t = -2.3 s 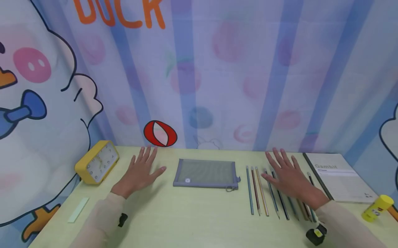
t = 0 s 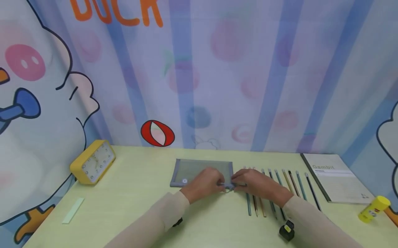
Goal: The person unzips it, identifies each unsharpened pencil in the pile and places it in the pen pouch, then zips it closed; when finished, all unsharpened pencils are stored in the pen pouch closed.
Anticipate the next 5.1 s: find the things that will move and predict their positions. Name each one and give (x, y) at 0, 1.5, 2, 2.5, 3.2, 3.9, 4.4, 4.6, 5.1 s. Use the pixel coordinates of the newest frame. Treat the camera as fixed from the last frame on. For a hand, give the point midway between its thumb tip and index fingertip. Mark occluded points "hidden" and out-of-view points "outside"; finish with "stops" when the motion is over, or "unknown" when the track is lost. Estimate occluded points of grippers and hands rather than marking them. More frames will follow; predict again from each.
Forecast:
left hand: (223, 184) (221, 168) (217, 168) (203, 167) (175, 163) (171, 164) (180, 165) (187, 164) (196, 168)
right hand: (230, 182) (227, 171) (230, 172) (230, 171) (235, 171) (233, 167) stops

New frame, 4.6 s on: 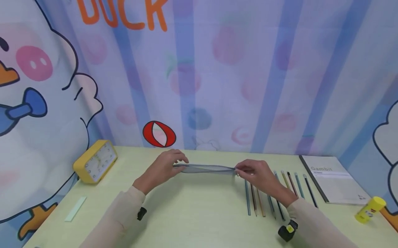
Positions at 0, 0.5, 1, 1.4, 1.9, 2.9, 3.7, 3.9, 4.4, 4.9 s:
gray mesh pen pouch: (205, 169) (206, 172) (205, 175) (203, 180) (199, 178) (195, 176) stops
teal unsharpened pencil: (300, 190) (300, 190) (300, 190) (300, 190) (300, 190) (300, 190) (300, 190) (300, 190) (312, 196) (309, 190)
left hand: (188, 164) (197, 168) (200, 173) (201, 175) (197, 171) (193, 167) stops
right hand: (232, 168) (232, 169) (232, 168) (231, 165) (248, 163) (294, 171) (292, 181) (292, 180) (294, 185) (291, 173)

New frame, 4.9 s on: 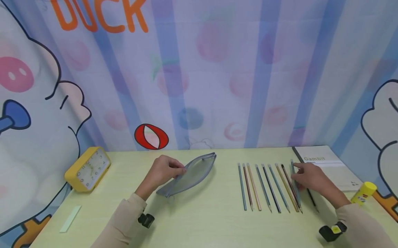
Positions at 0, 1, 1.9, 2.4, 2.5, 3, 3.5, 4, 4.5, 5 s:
teal unsharpened pencil: (296, 184) (229, 186) (200, 182) hidden hidden hidden hidden hidden hidden hidden
left hand: (186, 167) (189, 167) (195, 168) (196, 169) (196, 169) (195, 167) stops
right hand: (285, 166) (218, 168) (200, 166) (199, 168) (199, 169) (205, 162) (222, 159) (260, 148) (276, 155) (279, 166)

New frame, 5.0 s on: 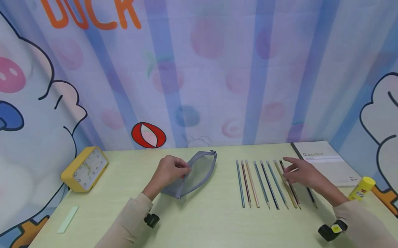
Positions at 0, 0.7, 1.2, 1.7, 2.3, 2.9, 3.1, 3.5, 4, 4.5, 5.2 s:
yellow unsharpened pencil: (285, 185) (285, 185) (285, 185) (282, 184) (259, 177) (221, 179) (210, 183) (197, 183) hidden hidden hidden
right hand: (277, 163) (272, 167) (271, 167) (269, 167) (250, 160) (216, 163) (207, 165) (197, 163) (197, 164) (199, 163) (239, 164)

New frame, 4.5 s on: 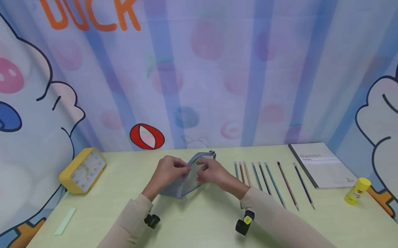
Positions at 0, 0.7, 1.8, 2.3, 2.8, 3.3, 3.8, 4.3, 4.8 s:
dark blue unsharpened pencil: (266, 183) (266, 183) (266, 183) (266, 183) (264, 183) (234, 172) (200, 180) (189, 171) hidden
right hand: (197, 164) (237, 165) (258, 167) (257, 175) (255, 168) (228, 157) (200, 165) (188, 165) (188, 167)

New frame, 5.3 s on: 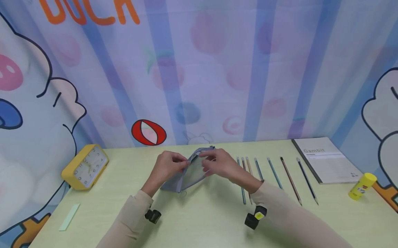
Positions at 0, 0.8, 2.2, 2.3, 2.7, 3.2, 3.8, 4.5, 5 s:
orange unsharpened pencil: (251, 172) (251, 172) (251, 172) (251, 172) (253, 182) (227, 173) (198, 169) (194, 158) hidden
right hand: (201, 156) (238, 152) (245, 166) (244, 166) (245, 167) (219, 157) (195, 158) (188, 162) (196, 164)

